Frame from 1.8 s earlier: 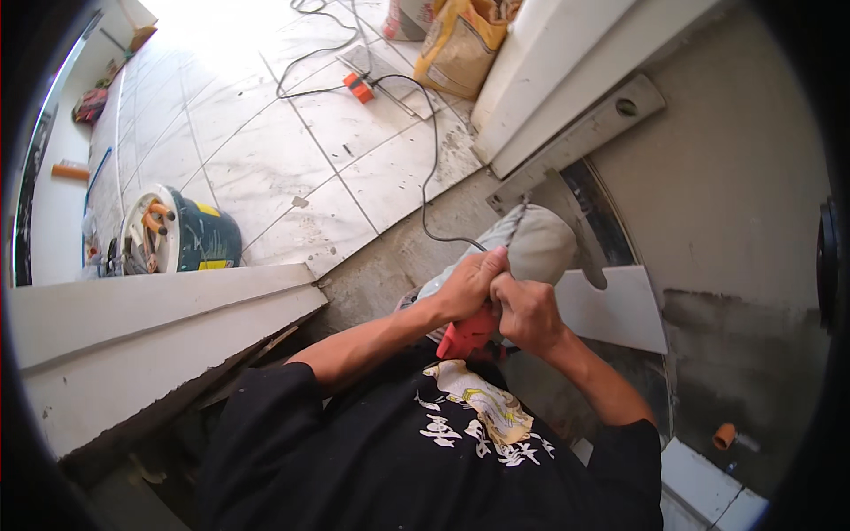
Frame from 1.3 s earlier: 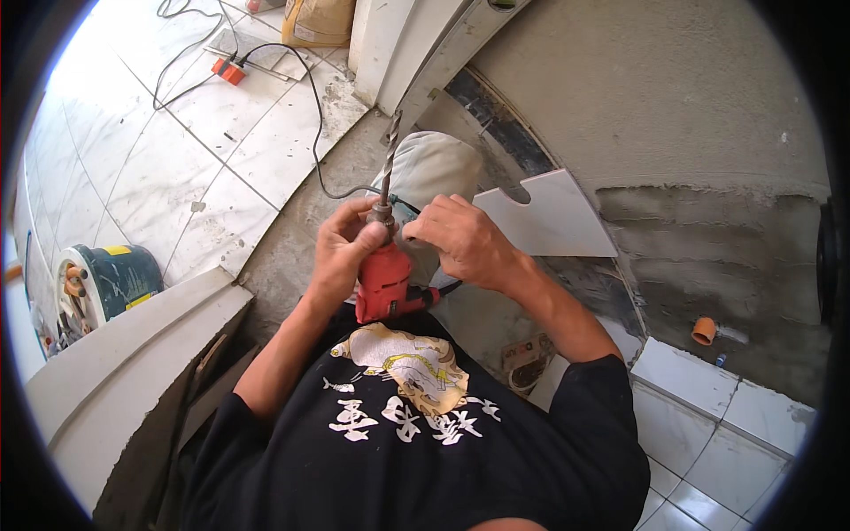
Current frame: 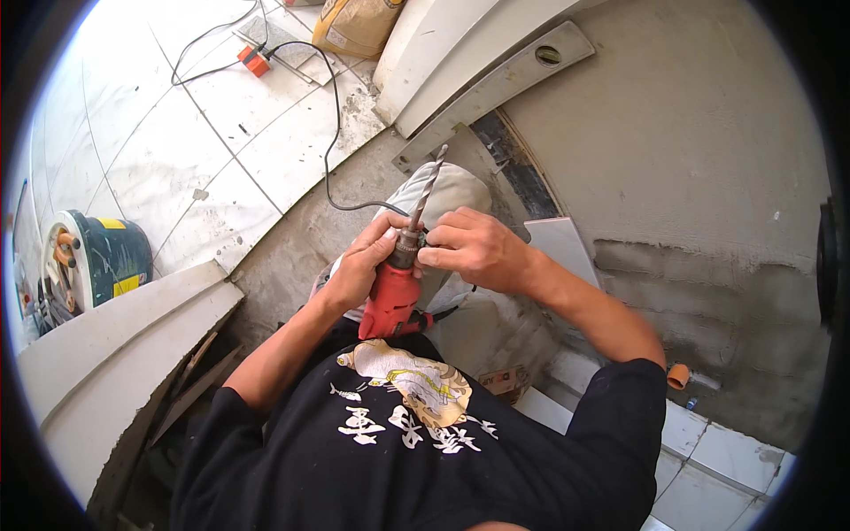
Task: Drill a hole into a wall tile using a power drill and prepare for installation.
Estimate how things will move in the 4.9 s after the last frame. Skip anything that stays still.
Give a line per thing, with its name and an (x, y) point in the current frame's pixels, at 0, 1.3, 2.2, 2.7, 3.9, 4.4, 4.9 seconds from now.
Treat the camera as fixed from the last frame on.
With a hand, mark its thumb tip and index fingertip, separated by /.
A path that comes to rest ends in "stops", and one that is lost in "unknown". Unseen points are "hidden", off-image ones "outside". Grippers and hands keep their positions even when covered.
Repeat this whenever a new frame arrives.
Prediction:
red power drill: (394, 289) (393, 293) (386, 303) (389, 304) (486, 286) (513, 366) (503, 358)
white tile with a notch: (560, 247) (560, 247) (560, 247) (560, 247) (560, 247) (554, 266) (555, 262)
left hand: (394, 230)/(415, 228) (395, 224)/(411, 232) (396, 225)/(413, 249) (396, 223)/(413, 249) (555, 207)/(554, 189) (561, 226)/(582, 219) (562, 227)/(571, 224)
right hand: (445, 260)/(430, 258) (436, 267)/(434, 263) (433, 278)/(429, 276) (417, 273)/(421, 271) (434, 310)/(496, 287) (464, 390)/(486, 358) (461, 378)/(477, 350)

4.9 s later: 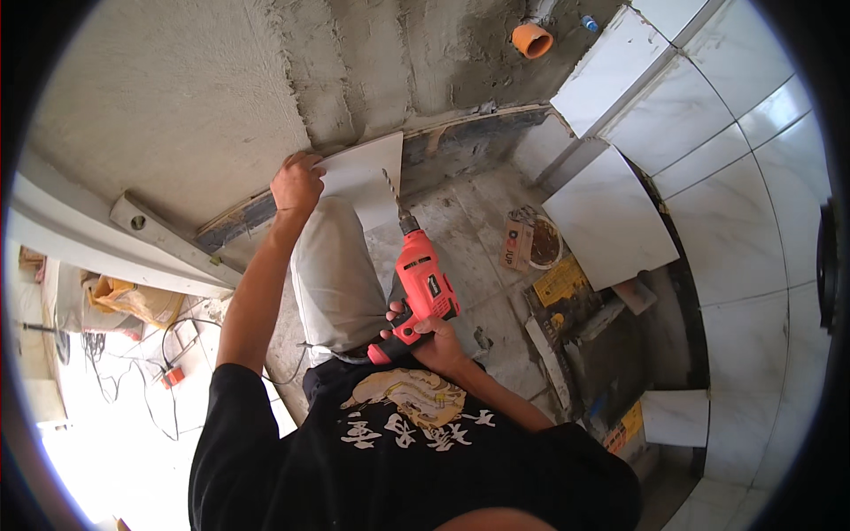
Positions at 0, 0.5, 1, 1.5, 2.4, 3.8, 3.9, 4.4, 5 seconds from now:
left hand: (319, 172)/(319, 161) (320, 175)/(320, 165) (361, 216)/(354, 198) (409, 239)/(414, 245) (415, 262)/(414, 265) (313, 168)/(310, 156) (311, 171)/(309, 159) (418, 257)/(417, 266) (412, 257)/(411, 270)
right hand: (419, 331)/(404, 301) (418, 325)/(405, 296) (411, 327)/(394, 297) (401, 330)/(388, 307) (403, 321)/(392, 301) (411, 317)/(397, 293) (410, 318)/(396, 294) (410, 318)/(395, 300) (401, 319)/(382, 301)

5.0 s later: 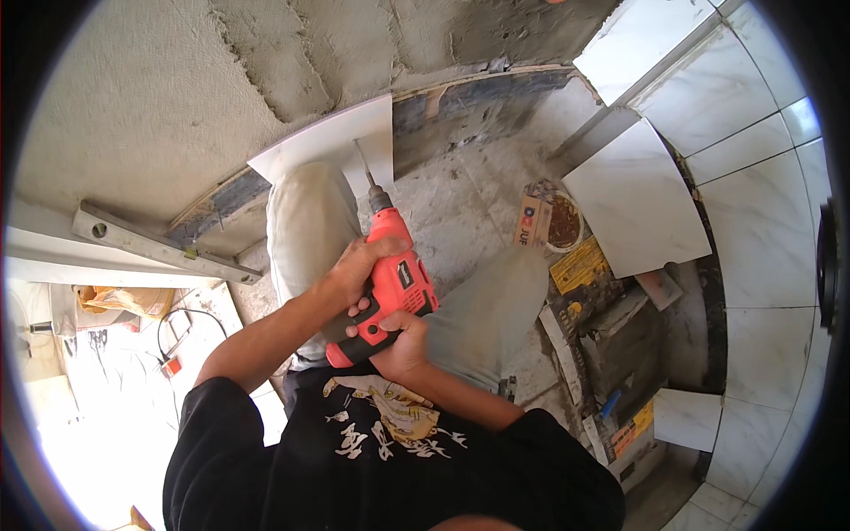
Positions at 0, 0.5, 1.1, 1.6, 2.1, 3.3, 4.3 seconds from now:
right hand: (389, 321)/(368, 298) (404, 321)/(379, 304) (406, 319)/(384, 300) (404, 319)/(381, 302) (405, 321)/(385, 302) (403, 319)/(380, 302) (399, 321)/(377, 302)

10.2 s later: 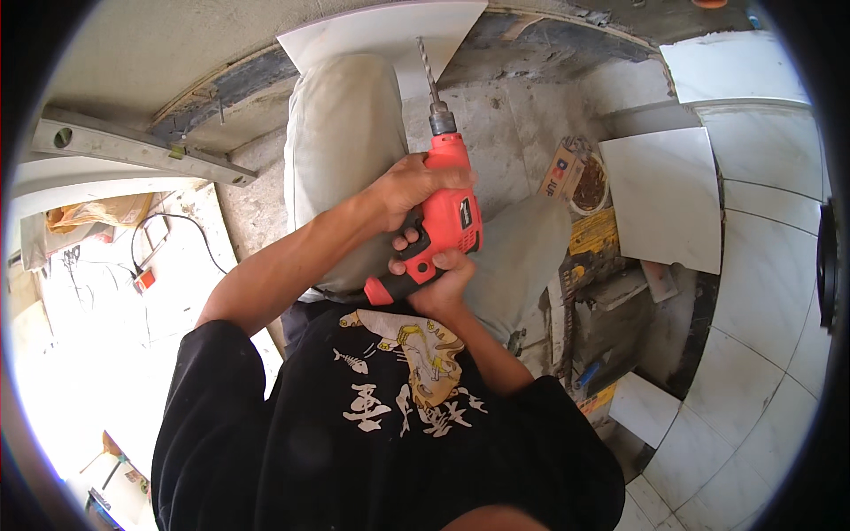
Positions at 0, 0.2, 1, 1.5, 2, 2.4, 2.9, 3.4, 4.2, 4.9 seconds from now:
left hand: (473, 180)/(459, 189) (473, 180)/(456, 184) (472, 181)/(456, 184) (470, 182)/(454, 187) (466, 180)/(454, 184) (461, 182)/(451, 184) (463, 179)/(452, 182) (460, 179)/(452, 182) (458, 177)/(458, 184) (444, 174)/(456, 178)
right hand: (442, 259)/(419, 216) (443, 261)/(418, 221) (438, 259)/(416, 224) (434, 262)/(414, 228) (433, 262)/(416, 232) (431, 261)/(414, 229) (430, 262)/(413, 236) (429, 263)/(410, 238) (413, 268)/(397, 234) (408, 269)/(396, 241)

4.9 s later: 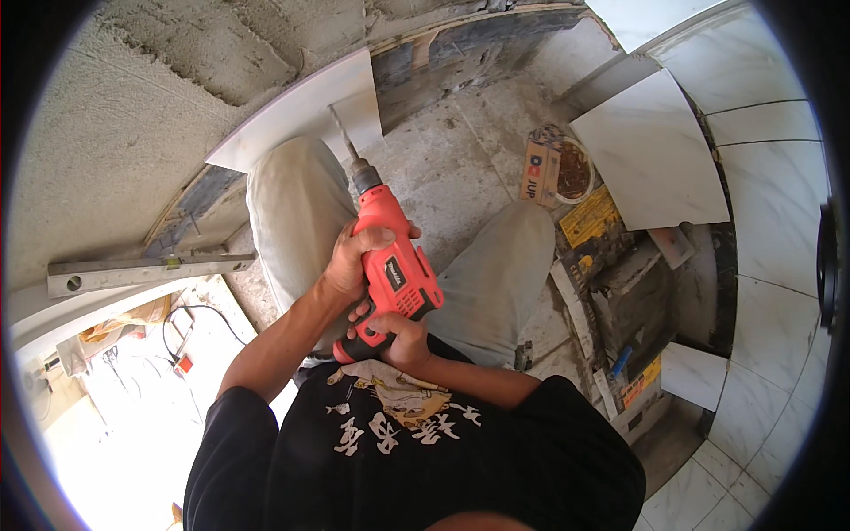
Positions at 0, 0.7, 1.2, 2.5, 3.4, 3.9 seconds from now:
left hand: (382, 233)/(405, 227) (387, 232)/(406, 230) (390, 234)/(407, 233) (402, 230)/(408, 232) (396, 231)/(410, 233) (387, 230)/(407, 224)
right hand: (379, 325)/(365, 301) (379, 322)/(365, 298) (384, 318)/(369, 300) (393, 313)/(372, 297) (385, 319)/(369, 297) (382, 320)/(370, 299)

